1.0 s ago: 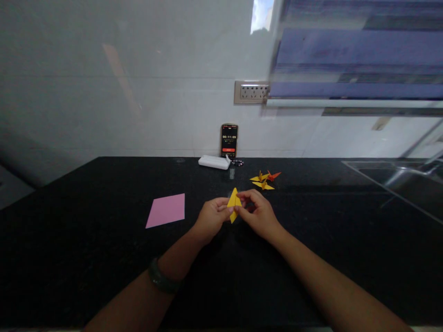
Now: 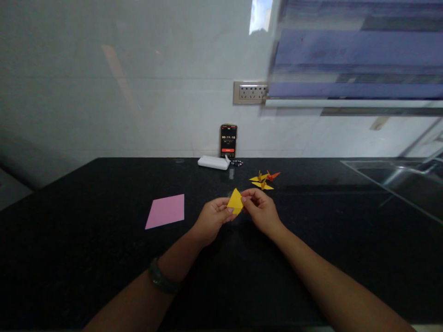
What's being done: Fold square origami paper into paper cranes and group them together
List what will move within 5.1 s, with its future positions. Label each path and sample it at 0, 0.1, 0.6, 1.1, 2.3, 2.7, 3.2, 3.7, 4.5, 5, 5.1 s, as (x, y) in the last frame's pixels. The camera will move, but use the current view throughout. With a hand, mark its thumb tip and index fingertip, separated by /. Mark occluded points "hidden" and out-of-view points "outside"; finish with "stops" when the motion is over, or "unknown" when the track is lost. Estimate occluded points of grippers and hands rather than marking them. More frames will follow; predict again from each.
right hand: (241, 199)/(241, 197) (241, 200)/(240, 197) (243, 200)/(235, 193) (243, 200)/(236, 190) (241, 200)/(234, 192) (240, 201)/(234, 193) (241, 201)/(237, 200) (241, 202)/(242, 204) (237, 211)/(229, 210) (234, 215)/(224, 207) (233, 216)/(223, 209)

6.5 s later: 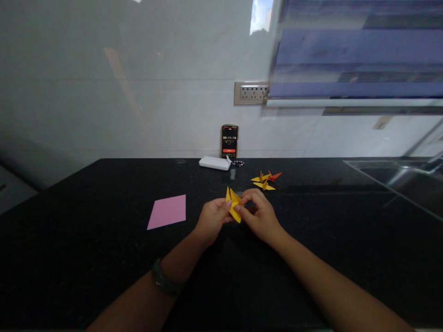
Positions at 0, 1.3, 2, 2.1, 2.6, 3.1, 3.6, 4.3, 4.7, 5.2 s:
left hand: (234, 201)/(240, 203) (236, 205)/(237, 210) (235, 204)/(233, 208) (236, 204)/(234, 208) (235, 205)/(234, 209) (231, 200)/(229, 205) stops
right hand: (239, 206)/(240, 204) (235, 205)/(239, 209) (234, 212)/(240, 219) (234, 213)/(241, 220) (236, 206)/(241, 216) (238, 202)/(241, 210) (237, 206)/(237, 204) (242, 202)/(239, 200) (243, 199)/(238, 200) (243, 195)/(240, 198)

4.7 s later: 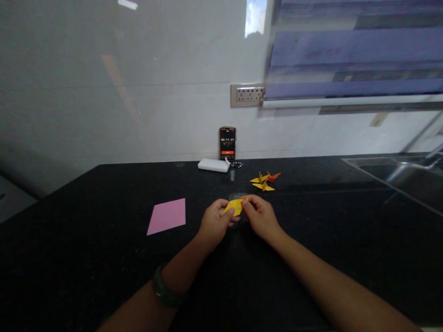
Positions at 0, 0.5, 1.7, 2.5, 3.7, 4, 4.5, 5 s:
left hand: (237, 208)/(233, 207) (235, 207)/(231, 205) (242, 212)/(243, 208) (242, 212)/(243, 208) (241, 214)/(244, 212) (244, 214)/(247, 212) (243, 212)/(243, 212) (243, 212)/(243, 216)
right hand: (243, 201)/(238, 202) (242, 198)/(240, 200) (241, 200)/(243, 207) (243, 199)/(241, 199) (240, 200)/(242, 206) (248, 192)/(247, 205) (236, 207)/(238, 208) (248, 193)/(243, 200)

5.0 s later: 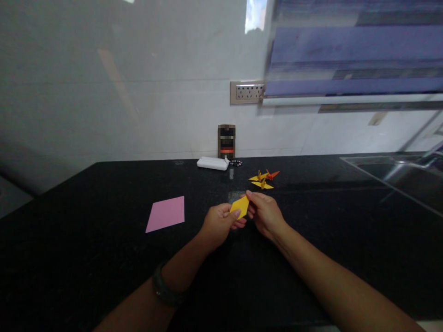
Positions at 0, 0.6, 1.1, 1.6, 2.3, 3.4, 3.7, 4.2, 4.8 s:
partly folded yellow origami paper: (240, 207) (244, 202) (231, 194) (227, 204) stops
left hand: (242, 210)/(241, 214) (238, 207)/(235, 222) (229, 198)/(231, 197) (236, 205)/(235, 202) (236, 207)/(236, 206) (237, 208)/(238, 206) (235, 206)/(236, 206) stops
right hand: (247, 191)/(242, 198) (251, 187)/(253, 199) (243, 195)/(245, 198) (237, 206)/(235, 204) (239, 204)/(239, 206) (239, 206)/(240, 207) (240, 207)/(234, 208) (240, 210)/(232, 211) (235, 206)/(237, 211)

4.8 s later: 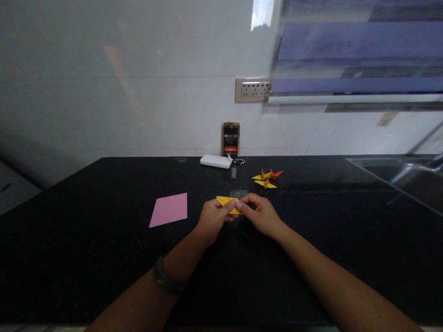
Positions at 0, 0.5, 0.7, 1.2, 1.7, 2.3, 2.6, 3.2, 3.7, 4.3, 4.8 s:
left hand: (238, 201)/(239, 202) (237, 203)/(236, 203) (238, 204)/(236, 204) (235, 198)/(236, 209) (235, 198)/(237, 203) (234, 198)/(236, 203) (233, 198)/(236, 201) (235, 198)/(236, 202) (235, 199)/(236, 205) (238, 204)/(234, 194) (233, 203)/(227, 193)
right hand: (238, 204)/(239, 209) (238, 206)/(239, 211) (238, 206)/(240, 212) (236, 207)/(240, 212) (239, 204)/(237, 206) (236, 214)/(234, 211) (236, 212)/(232, 211) (238, 210)/(235, 212) (238, 208)/(236, 213) (238, 204)/(239, 193) (240, 206)/(237, 189)

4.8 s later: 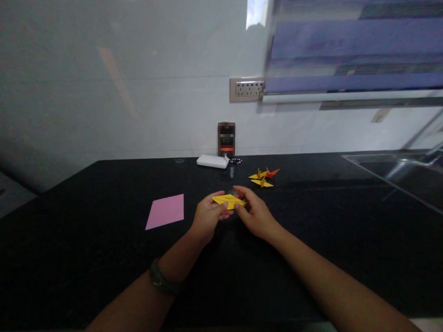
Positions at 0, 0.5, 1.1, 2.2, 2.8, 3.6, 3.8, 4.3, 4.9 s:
partly folded yellow origami paper: (229, 201) (232, 201) (231, 206) (230, 205) (229, 206) (229, 208) (228, 206) (228, 206) (237, 194)
left hand: (229, 203)/(224, 193) (233, 200)/(228, 191) (236, 204)/(235, 203) (235, 202)/(235, 203) (233, 201)/(232, 202) (232, 200)/(232, 200) (231, 199)/(230, 199) (234, 202)/(232, 202) (235, 202)/(230, 195)
right hand: (237, 205)/(233, 188) (241, 199)/(238, 201) (238, 203)/(234, 202) (235, 205)/(234, 206) (237, 204)/(235, 210) (235, 207)/(233, 204) (233, 214)/(232, 209) (236, 209)/(234, 213) (234, 202)/(237, 202)

